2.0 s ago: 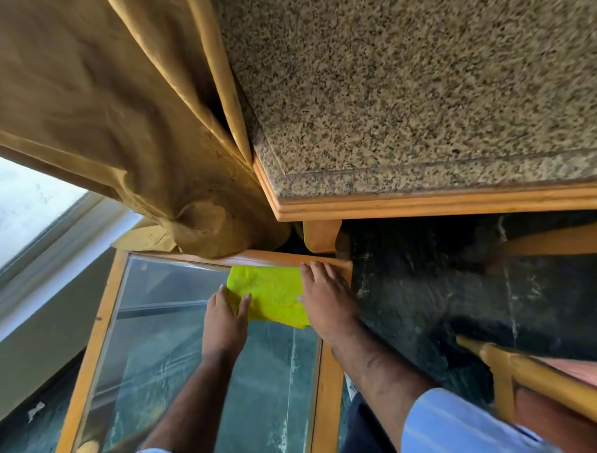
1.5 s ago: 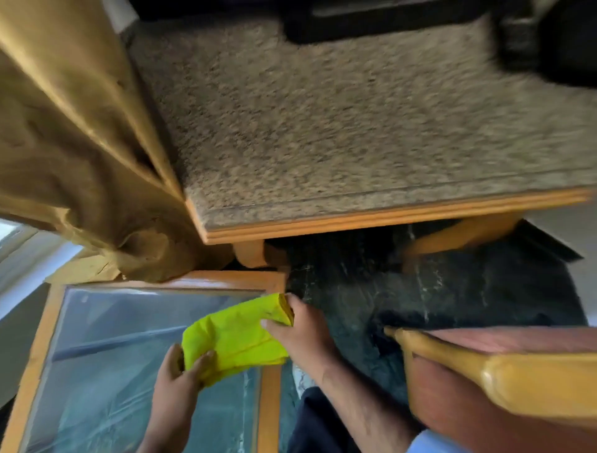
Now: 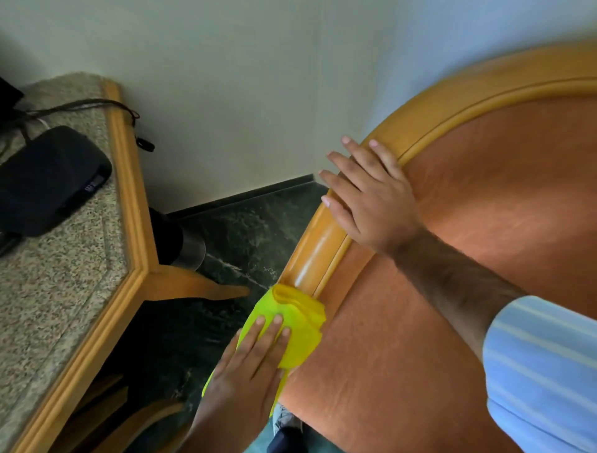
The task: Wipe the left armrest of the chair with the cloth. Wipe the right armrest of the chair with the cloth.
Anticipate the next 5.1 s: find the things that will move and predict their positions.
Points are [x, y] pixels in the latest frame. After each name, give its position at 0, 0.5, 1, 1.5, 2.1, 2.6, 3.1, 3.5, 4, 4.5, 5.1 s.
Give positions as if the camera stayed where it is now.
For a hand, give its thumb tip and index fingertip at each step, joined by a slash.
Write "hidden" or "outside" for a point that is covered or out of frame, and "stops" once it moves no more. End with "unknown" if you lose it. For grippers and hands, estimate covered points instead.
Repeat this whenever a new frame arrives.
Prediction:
yellow cloth: [276, 341] [284, 320] [288, 319] [292, 303] [292, 302] [296, 299] [306, 282] [302, 297] [425, 335] outside outside
left hand: [283, 367]/[286, 326] [290, 356]/[286, 316] [300, 350]/[291, 309] [303, 341]/[290, 299] [308, 344]/[293, 299] [311, 338]/[296, 296] [328, 311]/[312, 267] [266, 322]/[252, 297] [387, 384]/[386, 369] outside outside
right hand: [329, 192]/[330, 169] [327, 195]/[330, 172] [329, 196]/[331, 174] [330, 196]/[329, 175] [327, 197]/[329, 175] [327, 196]/[329, 176] [329, 195]/[328, 176] [331, 248]/[356, 244] [444, 323]/[469, 303] outside outside

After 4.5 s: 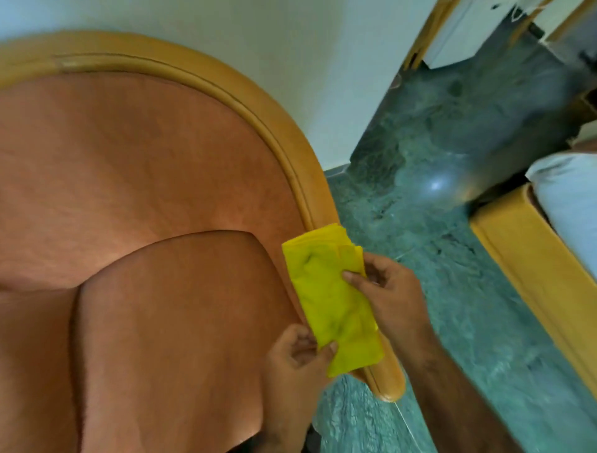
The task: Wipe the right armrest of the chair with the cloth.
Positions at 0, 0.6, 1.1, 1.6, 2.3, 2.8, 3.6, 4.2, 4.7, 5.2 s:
yellow cloth: [332, 300] [353, 277] [345, 249] [342, 274] [335, 254] [335, 264] [339, 263] [340, 246] [341, 251] [337, 255]
left hand: [336, 347]/[325, 349] [343, 223]/[329, 184] [332, 228]/[334, 180] [335, 226]/[334, 178] [339, 221]/[336, 179] [339, 221]/[336, 178] [340, 220]/[335, 179] [340, 218]/[335, 179] [342, 217]/[333, 179] [324, 224]/[305, 225]
right hand: [345, 275]/[348, 258] [334, 301]/[350, 266] [314, 273]/[342, 238] [322, 307]/[334, 273] [307, 289]/[325, 251] [304, 301]/[326, 260] [316, 316]/[335, 275] [314, 289]/[333, 254] [313, 280]/[331, 247] [354, 275]/[365, 273]

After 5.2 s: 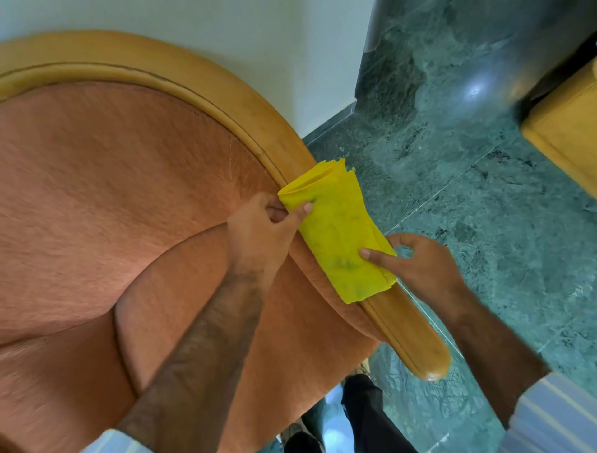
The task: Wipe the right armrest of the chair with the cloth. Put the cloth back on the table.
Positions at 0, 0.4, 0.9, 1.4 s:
yellow cloth: [338, 232] [275, 253] outside outside
left hand: [310, 202]/[291, 207] [203, 249]/[190, 247] outside outside
right hand: [363, 251]/[381, 241] [303, 276]/[319, 247] outside outside

